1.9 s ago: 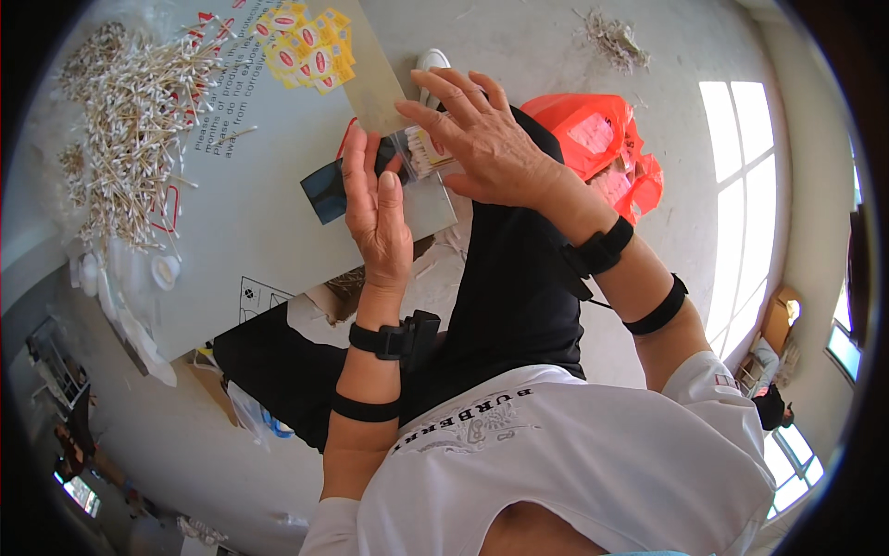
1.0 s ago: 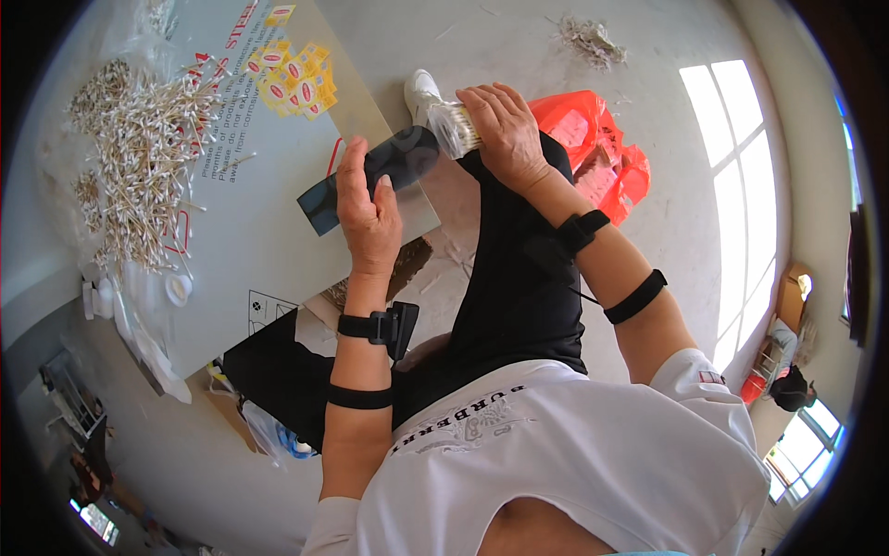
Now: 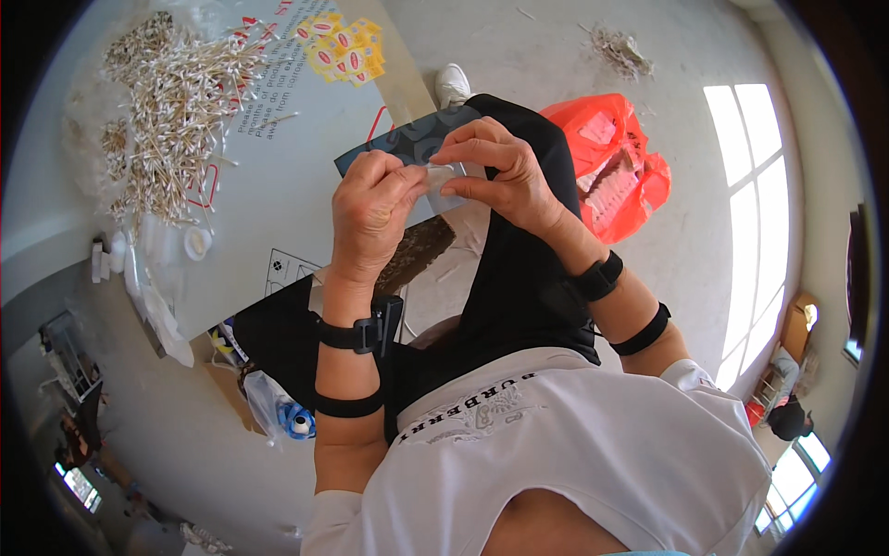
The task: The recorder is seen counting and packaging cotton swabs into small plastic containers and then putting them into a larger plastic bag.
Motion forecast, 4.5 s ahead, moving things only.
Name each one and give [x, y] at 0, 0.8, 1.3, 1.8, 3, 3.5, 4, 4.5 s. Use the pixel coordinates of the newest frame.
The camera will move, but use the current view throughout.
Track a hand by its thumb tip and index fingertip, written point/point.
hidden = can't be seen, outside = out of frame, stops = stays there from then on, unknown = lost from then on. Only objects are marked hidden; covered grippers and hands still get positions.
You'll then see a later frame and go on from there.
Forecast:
small clear bag of cotton swabs with yellow label: [438, 177] [441, 177] [438, 178] [439, 187] [423, 194] [442, 188] [452, 213] [453, 212]
left hand: [423, 190]/[421, 173] [433, 186]/[418, 181] [434, 193]/[429, 170] [434, 193]/[434, 178] [424, 177]/[419, 169] [447, 212]/[432, 183] [439, 219]/[437, 201] [436, 219]/[438, 195]
right hand: [446, 198]/[434, 161] [452, 175]/[461, 170] [456, 180]/[463, 164] [457, 198]/[459, 181] [465, 219]/[451, 187] [456, 207]/[444, 178] [468, 224]/[462, 201] [465, 218]/[465, 197]

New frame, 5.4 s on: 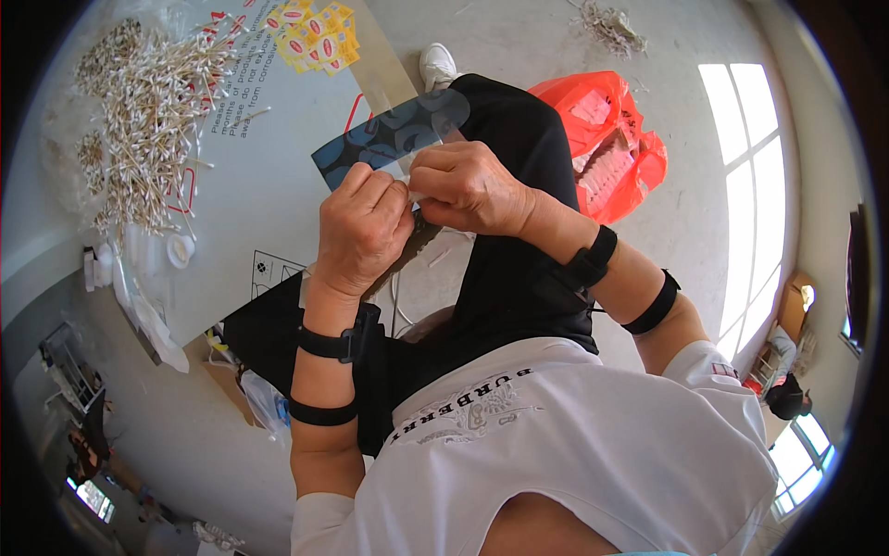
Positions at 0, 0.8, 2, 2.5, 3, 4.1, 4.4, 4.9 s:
small clear bag of cotton swabs with yellow label: [413, 199] [384, 176] [375, 171] [375, 171] [365, 162] [360, 208] [362, 205] [365, 214]
left hand: [400, 202]/[402, 191] [370, 170]/[355, 154] [344, 116]/[303, 77] [340, 131]/[310, 108] [367, 172]/[346, 154] [355, 208]/[344, 207] [360, 209]/[344, 206] [358, 205]/[348, 199]
right hand: [428, 201]/[426, 188] [395, 162]/[397, 148] [439, 127]/[433, 120] [422, 152]/[426, 146] [370, 183]/[373, 157] [382, 209]/[368, 197] [382, 209]/[374, 195] [377, 209]/[382, 197]

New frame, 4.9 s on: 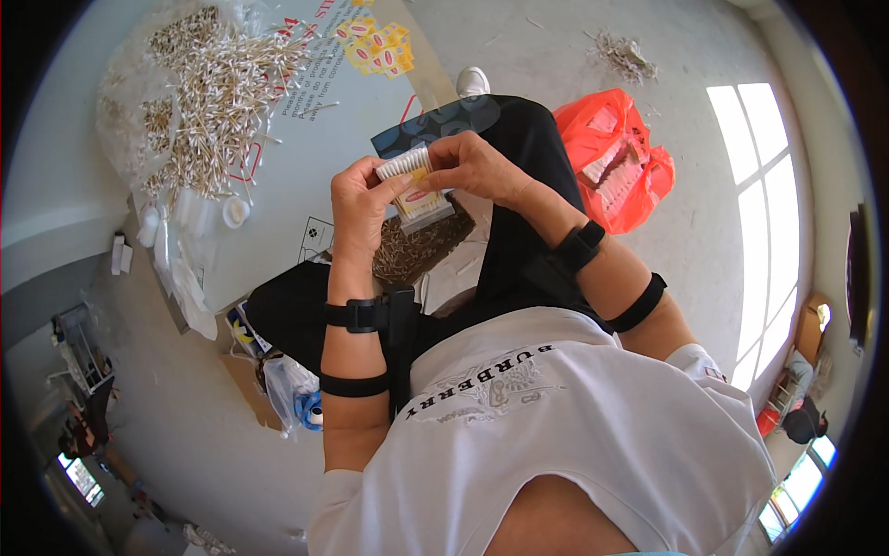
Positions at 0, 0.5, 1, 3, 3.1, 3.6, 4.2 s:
small clear bag of cotton swabs with yellow label: [414, 188] [419, 178] [419, 176] [421, 152] [420, 153] [405, 155] [405, 156]
left hand: [410, 178]/[402, 173] [422, 189]/[415, 179] [424, 202]/[420, 183] [416, 182]/[419, 167] [408, 171]/[405, 166] [394, 163]/[393, 155] [390, 156]/[391, 153]
right hand: [424, 184]/[429, 177] [416, 187]/[416, 180] [433, 206]/[418, 185] [439, 160]/[441, 157] [440, 152]/[440, 144] [418, 155]/[416, 145] [415, 154]/[414, 148]

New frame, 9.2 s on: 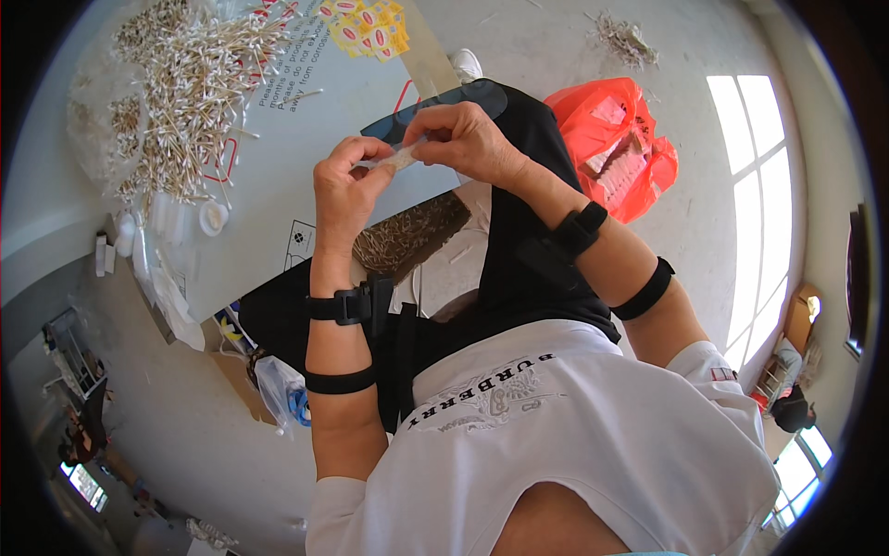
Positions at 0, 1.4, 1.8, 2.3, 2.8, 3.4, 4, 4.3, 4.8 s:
small clear bag of cotton swabs with yellow label: [399, 160] [409, 215] [428, 273] [444, 285] [409, 246] [412, 211] [419, 207] [392, 182] [403, 172]
left hand: [390, 162]/[387, 152] [437, 218]/[409, 190] [465, 270]/[434, 246] [459, 296]/[427, 264] [399, 241]/[381, 219] [405, 218]/[390, 197] [420, 233]/[420, 203] [398, 195]/[385, 173] [391, 185]/[389, 164]
right hand: [414, 154]/[412, 149] [431, 218]/[409, 178] [452, 270]/[441, 243] [474, 298]/[466, 267] [434, 259]/[423, 230] [423, 225]/[427, 227] [423, 175]/[409, 173] [425, 182]/[404, 155] [415, 180]/[405, 160]

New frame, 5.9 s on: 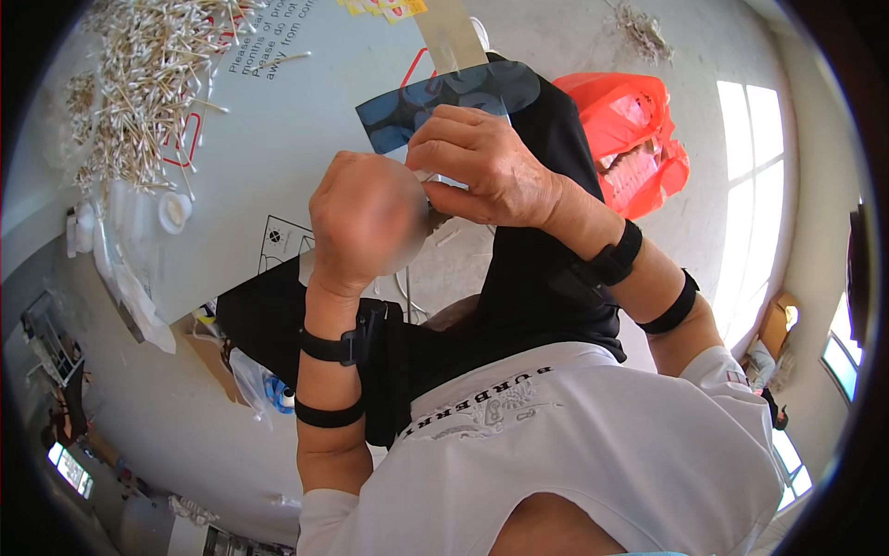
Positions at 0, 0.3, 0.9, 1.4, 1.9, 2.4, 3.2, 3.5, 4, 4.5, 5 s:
small clear bag of cotton swabs with yellow label: [433, 179] [413, 182] [413, 192] [412, 191] [426, 189] [419, 185] [418, 191] [414, 180] [418, 193] [423, 196] [412, 187]
left hand: [401, 188]/[400, 171] [395, 192]/[395, 180] [388, 203]/[395, 187] [388, 211]/[389, 196] [430, 238]/[423, 207] [410, 199]/[406, 181] [390, 198]/[401, 181] [383, 195]/[393, 175] [388, 205]/[398, 187] [402, 201]/[410, 182] [408, 205]/[409, 187]
right hand: [429, 186]/[420, 163] [436, 183]/[427, 166] [439, 191]/[430, 177] [439, 198]/[433, 180] [437, 178]/[421, 156] [443, 191]/[429, 169] [440, 190]/[428, 172] [445, 183]/[427, 163] [451, 190]/[436, 175] [442, 201]/[436, 179] [440, 198]/[436, 181]

